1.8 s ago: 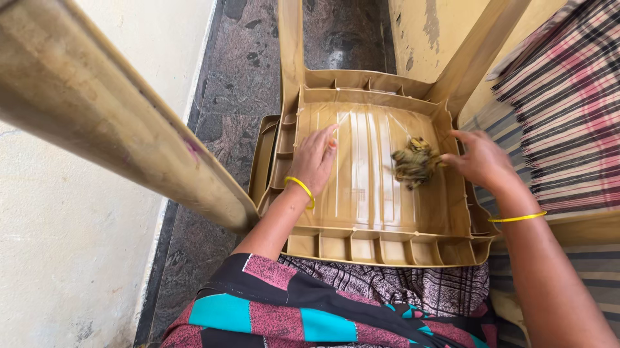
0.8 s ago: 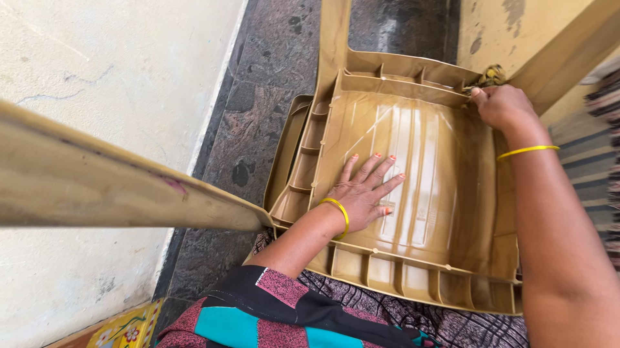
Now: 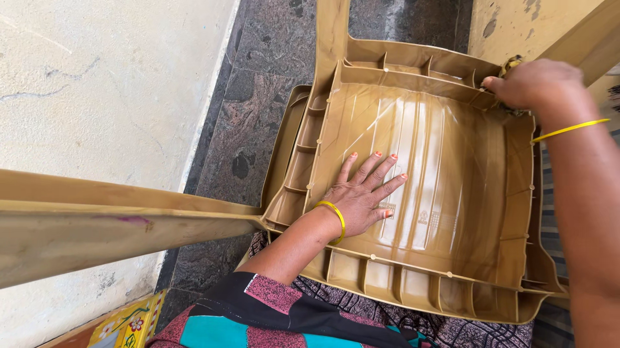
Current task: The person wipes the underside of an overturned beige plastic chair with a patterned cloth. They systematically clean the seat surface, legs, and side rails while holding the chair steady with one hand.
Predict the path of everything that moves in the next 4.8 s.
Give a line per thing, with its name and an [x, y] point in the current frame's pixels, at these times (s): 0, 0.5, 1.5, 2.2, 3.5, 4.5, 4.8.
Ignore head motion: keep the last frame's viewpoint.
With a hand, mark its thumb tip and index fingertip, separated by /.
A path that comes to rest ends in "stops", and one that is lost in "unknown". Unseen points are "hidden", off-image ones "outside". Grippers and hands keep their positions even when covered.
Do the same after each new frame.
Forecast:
yellow and black patterned cloth: [512, 68] [493, 92] [488, 67] [440, 133] [508, 65] [547, 57] [597, 29]
right hand: [493, 82]/[518, 79] [499, 86]/[509, 81] [519, 50]/[510, 55] [445, 133]/[455, 109] [512, 71]/[522, 53] [561, 78]/[554, 67] [604, 42]/[603, 27]

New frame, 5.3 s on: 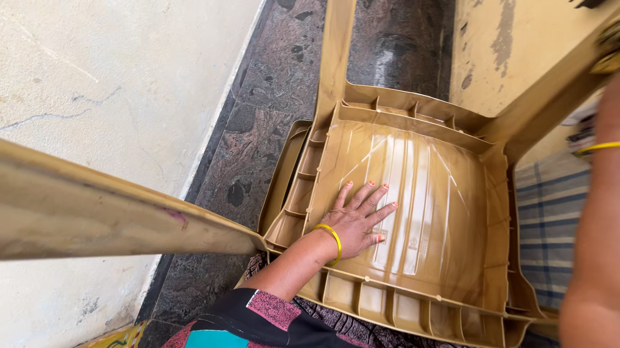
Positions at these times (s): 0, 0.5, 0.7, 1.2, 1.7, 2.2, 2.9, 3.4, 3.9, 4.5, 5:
yellow and black patterned cloth: [608, 48] [515, 156] [512, 159] [526, 162] [544, 165] [511, 176] [464, 192] [351, 178] [432, 143] [373, 192] [349, 127]
left hand: [382, 238]/[394, 205] [383, 241]/[396, 207] [382, 242]/[395, 208] [382, 241]/[395, 207] [382, 239]/[396, 205] [380, 242]/[394, 208] [346, 173]/[330, 142] [340, 160]/[326, 145] [337, 160]/[327, 145] [333, 158]/[327, 145] [329, 157]/[326, 144]
right hand: [567, 109]/[562, 91] [509, 168]/[519, 155] [514, 185]/[516, 164] [512, 189]/[512, 174] [555, 183]/[560, 171] [476, 203]/[479, 199] [465, 196]/[480, 182] [339, 214]/[339, 184] [416, 159]/[425, 139] [368, 225]/[363, 195] [334, 155]/[330, 136]

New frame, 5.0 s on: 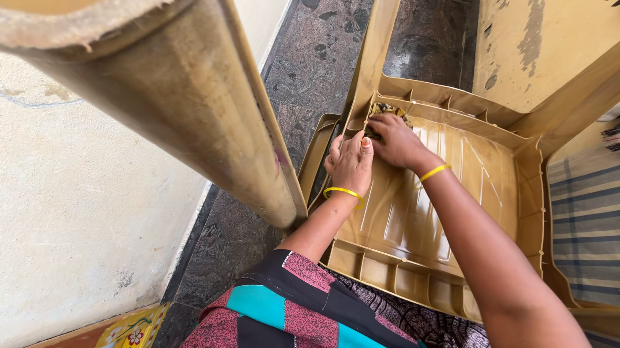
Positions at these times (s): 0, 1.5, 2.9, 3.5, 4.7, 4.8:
yellow and black patterned cloth: [387, 115] [355, 234] [360, 106] [352, 107] [395, 118] [386, 111]
left hand: [369, 142]/[363, 132] [368, 138]/[365, 132] [335, 125]/[324, 118] [337, 125]/[329, 117] stops
right hand: [371, 142]/[368, 124] [360, 236]/[351, 223] [368, 118]/[366, 104] [365, 101]/[364, 100] [414, 105]/[414, 97] [396, 114]/[398, 101]

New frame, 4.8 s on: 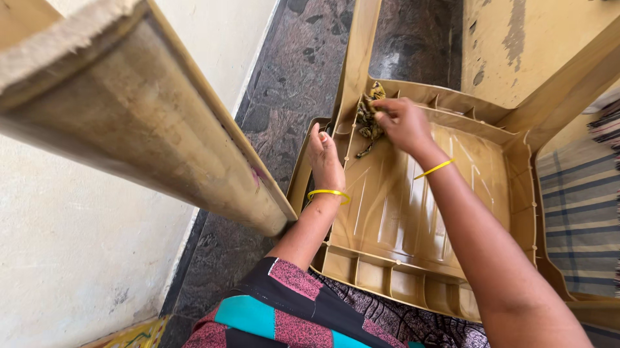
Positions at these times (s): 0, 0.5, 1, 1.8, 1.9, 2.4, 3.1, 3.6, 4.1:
yellow and black patterned cloth: [369, 116] [358, 158] [450, 261] [396, 120] [413, 122] [493, 145] [491, 254] [484, 208] [412, 144]
left hand: [324, 134]/[316, 124] [324, 135]/[320, 125] [343, 140]/[329, 127] [385, 204]/[388, 168] [386, 204]/[390, 168] [386, 204]/[391, 168] [399, 215]/[410, 179] [489, 256]/[508, 234] [423, 173]/[433, 151]
right hand: [379, 117]/[380, 105] [365, 174]/[354, 162] [470, 267]/[460, 271] [374, 138]/[375, 123] [392, 139]/[395, 125] [470, 155]/[480, 148] [504, 253]/[501, 227] [556, 203]/[574, 187] [516, 198]/[526, 190]

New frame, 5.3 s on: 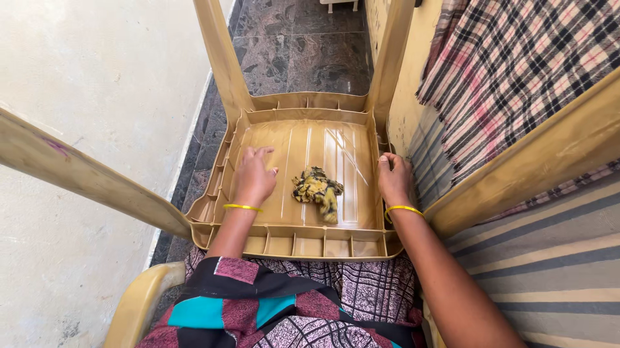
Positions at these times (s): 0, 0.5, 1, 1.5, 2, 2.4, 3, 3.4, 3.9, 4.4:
yellow and black patterned cloth: [318, 190] [328, 187] [372, 173] [368, 170] [376, 162] [383, 155] [392, 146] [395, 140] [394, 157] [376, 162]
left hand: [279, 172]/[275, 156] [322, 186]/[326, 169] [362, 186]/[374, 180] [364, 169]/[367, 160] [390, 133]/[389, 133] [385, 142]/[387, 138] [385, 149]/[389, 136] [400, 157]/[390, 158] [383, 158]/[386, 154] [323, 177]/[327, 162]
right hand: [383, 159]/[386, 157] [386, 158]/[387, 158] [395, 154]/[397, 151] [419, 150]/[418, 143] [416, 146]/[410, 140] [413, 147]/[406, 141] [410, 148]/[404, 142] [411, 146]/[403, 140] [414, 146]/[407, 140] [374, 160]/[378, 152]

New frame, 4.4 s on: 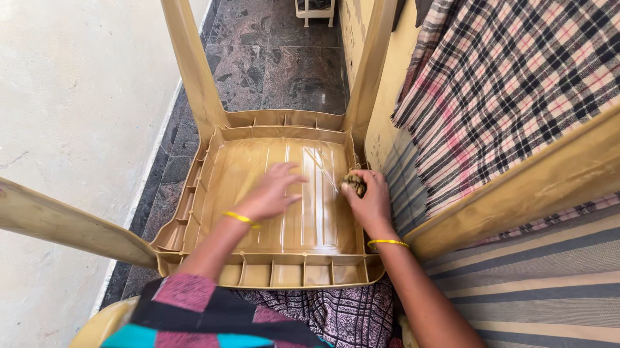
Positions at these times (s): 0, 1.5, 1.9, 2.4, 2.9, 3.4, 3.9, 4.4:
yellow and black patterned cloth: [355, 184] hidden [313, 207] [303, 174] [333, 130] [313, 112] [290, 113] [256, 109]
left hand: [300, 199]/[304, 183] [250, 223]/[251, 189] [249, 217]/[251, 187] [251, 213]/[251, 183] [254, 215]/[253, 183] [249, 209]/[248, 178] [227, 190]/[218, 168] [227, 188]/[218, 170]
right hand: [352, 182]/[356, 174] [373, 208]/[372, 208] [350, 205]/[346, 185] [316, 177]/[309, 166] [348, 131]/[349, 130] [322, 115]/[323, 109] [292, 107]/[296, 105] [266, 108]/[263, 105]

